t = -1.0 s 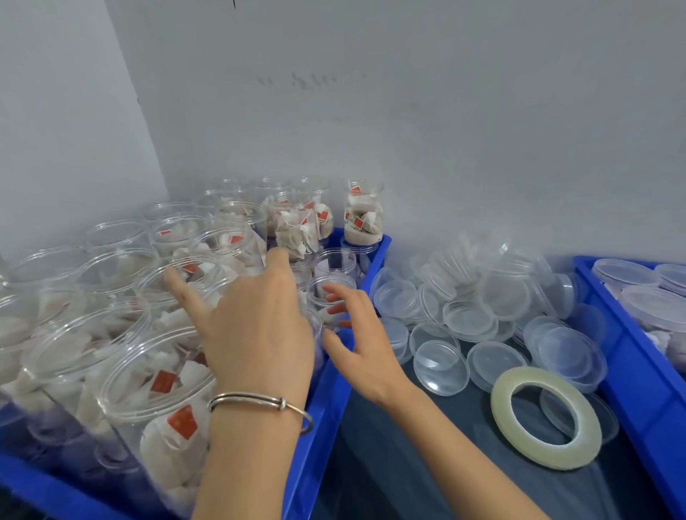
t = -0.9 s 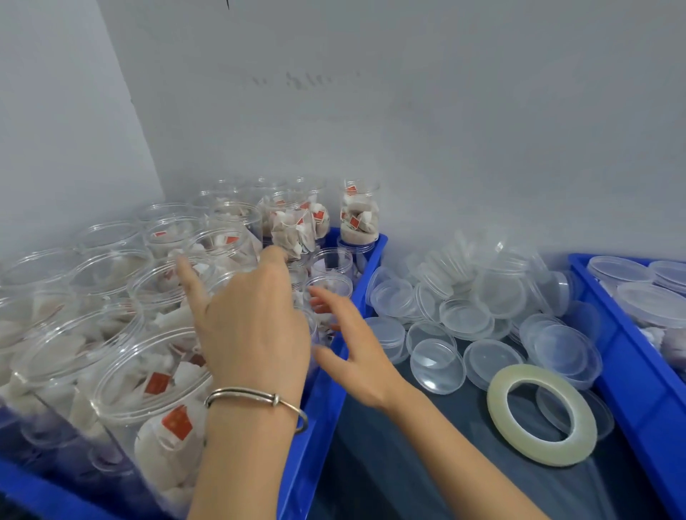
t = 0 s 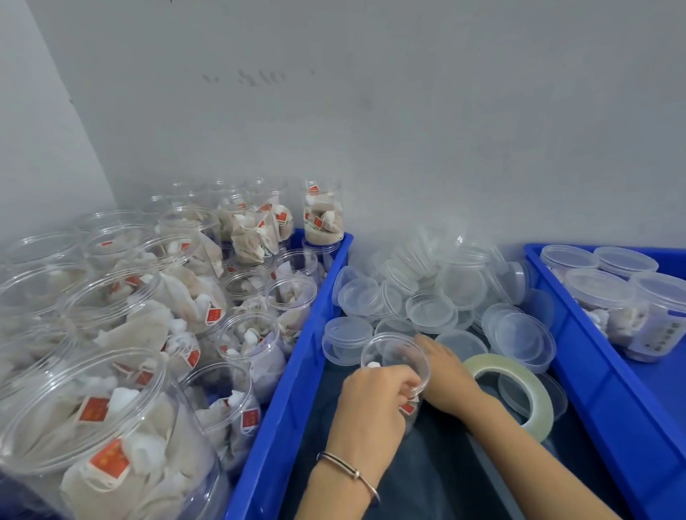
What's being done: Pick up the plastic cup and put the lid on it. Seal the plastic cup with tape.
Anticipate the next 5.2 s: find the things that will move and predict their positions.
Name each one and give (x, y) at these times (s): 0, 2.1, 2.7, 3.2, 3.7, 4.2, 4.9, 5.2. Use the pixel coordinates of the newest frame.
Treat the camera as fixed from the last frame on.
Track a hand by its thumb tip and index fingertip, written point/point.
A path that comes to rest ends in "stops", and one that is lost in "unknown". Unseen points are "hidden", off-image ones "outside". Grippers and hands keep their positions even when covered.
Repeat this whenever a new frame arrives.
clear plastic cup of sachets: (397, 386) hidden hidden hidden (447, 411) stops
yellowish tape roll: (506, 397) (506, 397) (506, 397) (513, 379) (520, 362) (511, 329) (508, 344) (514, 332)

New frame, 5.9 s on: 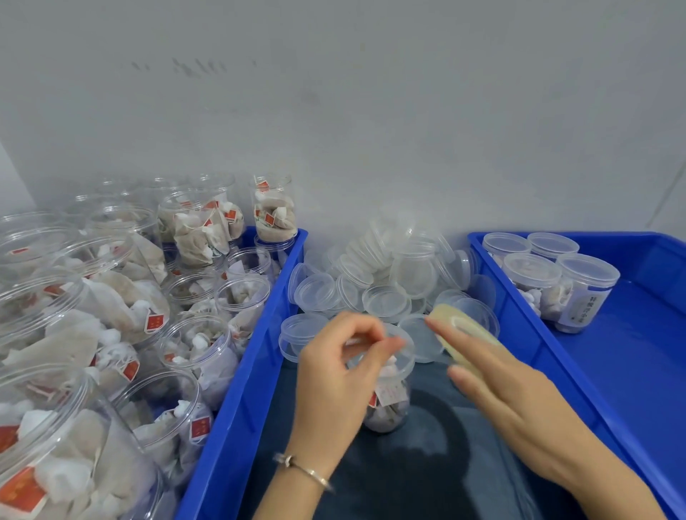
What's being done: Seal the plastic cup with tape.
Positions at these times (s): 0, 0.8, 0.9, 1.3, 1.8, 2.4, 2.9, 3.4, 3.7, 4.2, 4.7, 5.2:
clear plastic cup of sachets: (386, 390) (379, 389) (378, 389) (378, 387) (373, 376) (361, 394) (366, 404) (366, 396) (368, 403) (362, 383) (362, 375) (362, 372)
translucent round lid: (384, 352) (378, 350) (379, 350) (379, 348) (373, 340) (361, 359) (366, 366) (366, 361) (369, 357) (362, 344) (363, 341) (362, 339)
yellowish tape roll: (467, 339) (467, 357) (468, 358) (466, 359) (459, 363) (459, 318) (396, 311) (404, 322) (417, 322) (422, 323) (412, 317) (425, 317)
left hand: (403, 348)/(386, 360) (367, 383)/(359, 393) (368, 382)/(357, 389) (355, 373)/(354, 345) (403, 386)/(357, 334) (382, 421)/(353, 349) (377, 430)/(348, 357) (394, 413)/(372, 332) (404, 374)/(384, 327) (403, 347)/(395, 332) (400, 343)/(390, 336) (400, 343)/(385, 337)
right hand: (454, 374)/(431, 320) (417, 376)/(404, 346) (418, 376)/(402, 347) (414, 378)/(399, 356) (439, 373)/(443, 357) (441, 331)/(452, 341) (384, 334)/(390, 328) (393, 345)/(406, 349) (402, 350)/(414, 348) (405, 344)/(421, 347) (400, 338)/(413, 343) (404, 340)/(420, 347)

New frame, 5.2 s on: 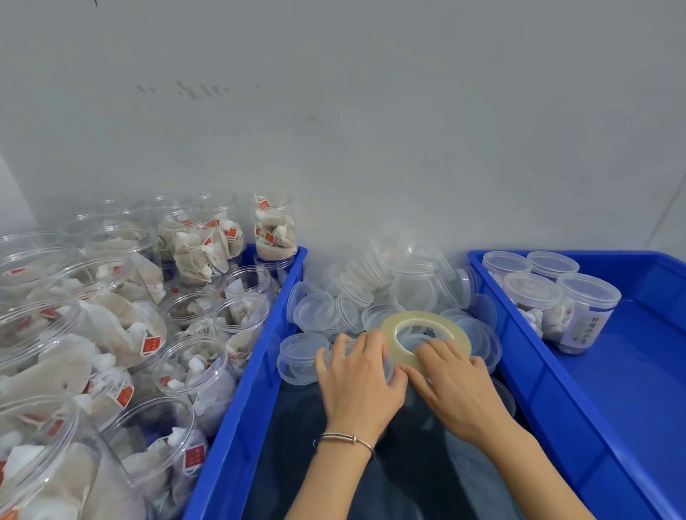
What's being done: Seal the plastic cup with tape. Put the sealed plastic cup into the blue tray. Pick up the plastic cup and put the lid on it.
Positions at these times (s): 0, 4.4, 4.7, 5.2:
clear plastic cup of sachets: (362, 399) (552, 349) stops
translucent round lid: (362, 362) (560, 323) stops
yellowish tape roll: (426, 340) (411, 428) stops
clear plastic cup of sachets: (54, 472) (329, 386) (343, 387) (352, 387)
translucent round lid: (418, 359) (418, 359) (416, 356) (343, 354)
left hand: (401, 367)/(385, 361) (363, 373)/(353, 379) (378, 388)/(353, 367) (375, 392)/(343, 339)
right hand: (405, 364)/(421, 371) (375, 364)/(379, 336) (398, 356)/(401, 342) (329, 354)/(313, 327)

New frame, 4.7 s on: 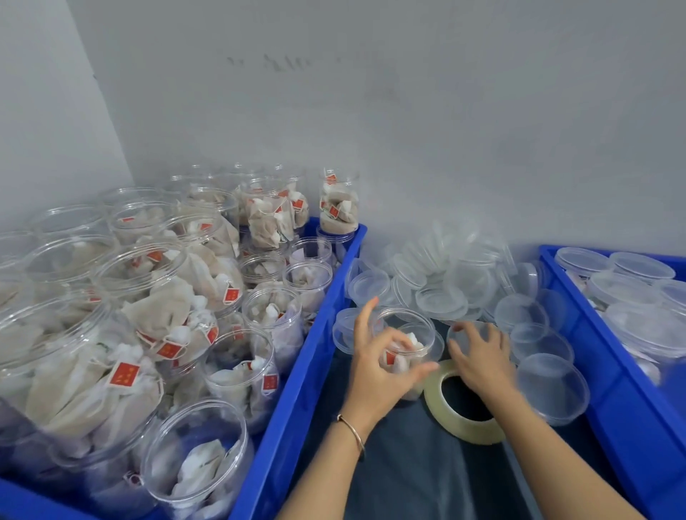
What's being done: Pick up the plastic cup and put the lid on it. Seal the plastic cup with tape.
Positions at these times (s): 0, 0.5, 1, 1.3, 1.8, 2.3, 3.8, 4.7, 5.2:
yellowish tape roll: (471, 401) (471, 401) (471, 401) (471, 401) (484, 402) hidden (548, 366) (531, 364) (556, 345)
clear plastic cup of sachets: (403, 357) (407, 360) (408, 358) (413, 362) (419, 359) stops
translucent round lid: (473, 342) (407, 326) (409, 325) (413, 326) (420, 329) stops
left hand: (436, 364)/(413, 341) (428, 369)/(400, 315) (427, 341)/(407, 314) (448, 369)/(420, 325) (394, 325)/(372, 300) (518, 337)/(506, 311) (543, 378)/(520, 339) (519, 383)/(514, 377) (443, 345)/(446, 355)
right hand: (452, 341)/(456, 328) (390, 326)/(375, 299) (362, 337)/(397, 311) (380, 332)/(393, 307) (452, 453)/(464, 420) (517, 373)/(518, 396) (563, 377)/(541, 399) (537, 378)/(524, 400) (519, 377)/(505, 315)

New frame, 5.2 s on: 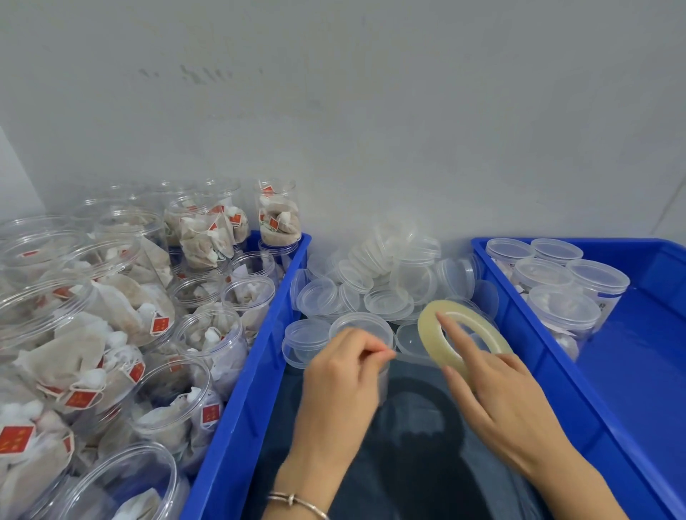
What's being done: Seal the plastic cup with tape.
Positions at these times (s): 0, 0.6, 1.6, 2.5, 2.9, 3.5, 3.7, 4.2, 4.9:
yellowish tape roll: (464, 341) (440, 335) (435, 344) (470, 321) (396, 319) (413, 323) (428, 328) (430, 318) (423, 317)
clear plastic cup of sachets: (361, 367) (359, 369) (361, 378) (361, 387) (370, 404) (375, 395) (364, 391) (373, 384) (364, 374)
translucent round lid: (361, 333) (360, 338) (362, 344) (359, 352) (369, 370) (376, 357) (364, 349) (373, 344) (363, 338)
left hand: (380, 350)/(382, 359) (337, 373)/(333, 385) (326, 367)/(337, 340) (382, 408)/(353, 351) (381, 431)/(356, 346) (419, 374)/(365, 316) (393, 376)/(372, 317) (392, 372)/(392, 320) (401, 337)/(390, 322)
right hand: (449, 371)/(432, 313) (410, 356)/(394, 321) (405, 364)/(388, 340) (454, 338)/(458, 343) (391, 340)/(389, 337) (406, 344)/(406, 337) (416, 344)/(436, 346) (417, 334)/(430, 334) (408, 337)/(419, 339)

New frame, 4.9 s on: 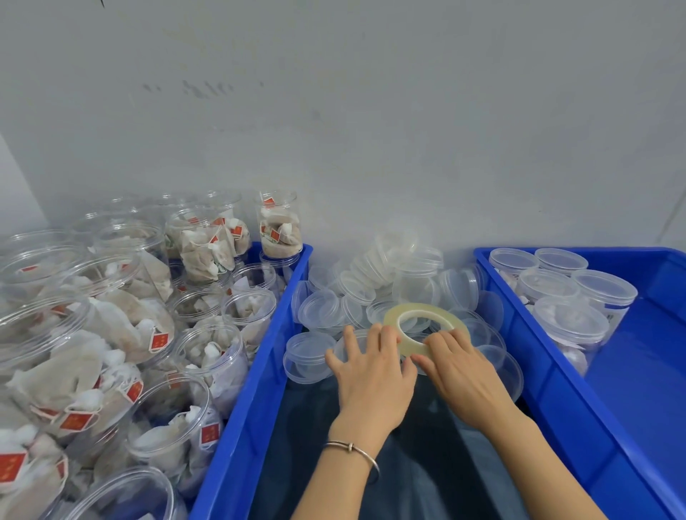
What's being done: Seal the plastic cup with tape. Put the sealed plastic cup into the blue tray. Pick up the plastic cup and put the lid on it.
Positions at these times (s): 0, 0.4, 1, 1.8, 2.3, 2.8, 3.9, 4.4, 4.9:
yellowish tape roll: (427, 330) (427, 328) (456, 352) (425, 404) stops
clear plastic cup of sachets: (368, 391) (369, 393) (372, 391) (452, 307) hidden hidden hidden hidden (627, 355)
translucent round lid: (366, 353) (367, 353) (370, 351) (444, 278) hidden hidden hidden hidden (637, 319)
clear plastic cup of sachets: (207, 249) (207, 249) (207, 249) (207, 249) (207, 249) (207, 249) (202, 238) (213, 230) (367, 365)
left hand: (405, 352)/(394, 337) (404, 352)/(395, 336) (406, 355)/(403, 343) (502, 292)/(491, 273) unknown
right hand: (412, 351)/(424, 353) (418, 347)/(420, 348) (420, 356)/(436, 365) (448, 312)/(485, 261) unknown

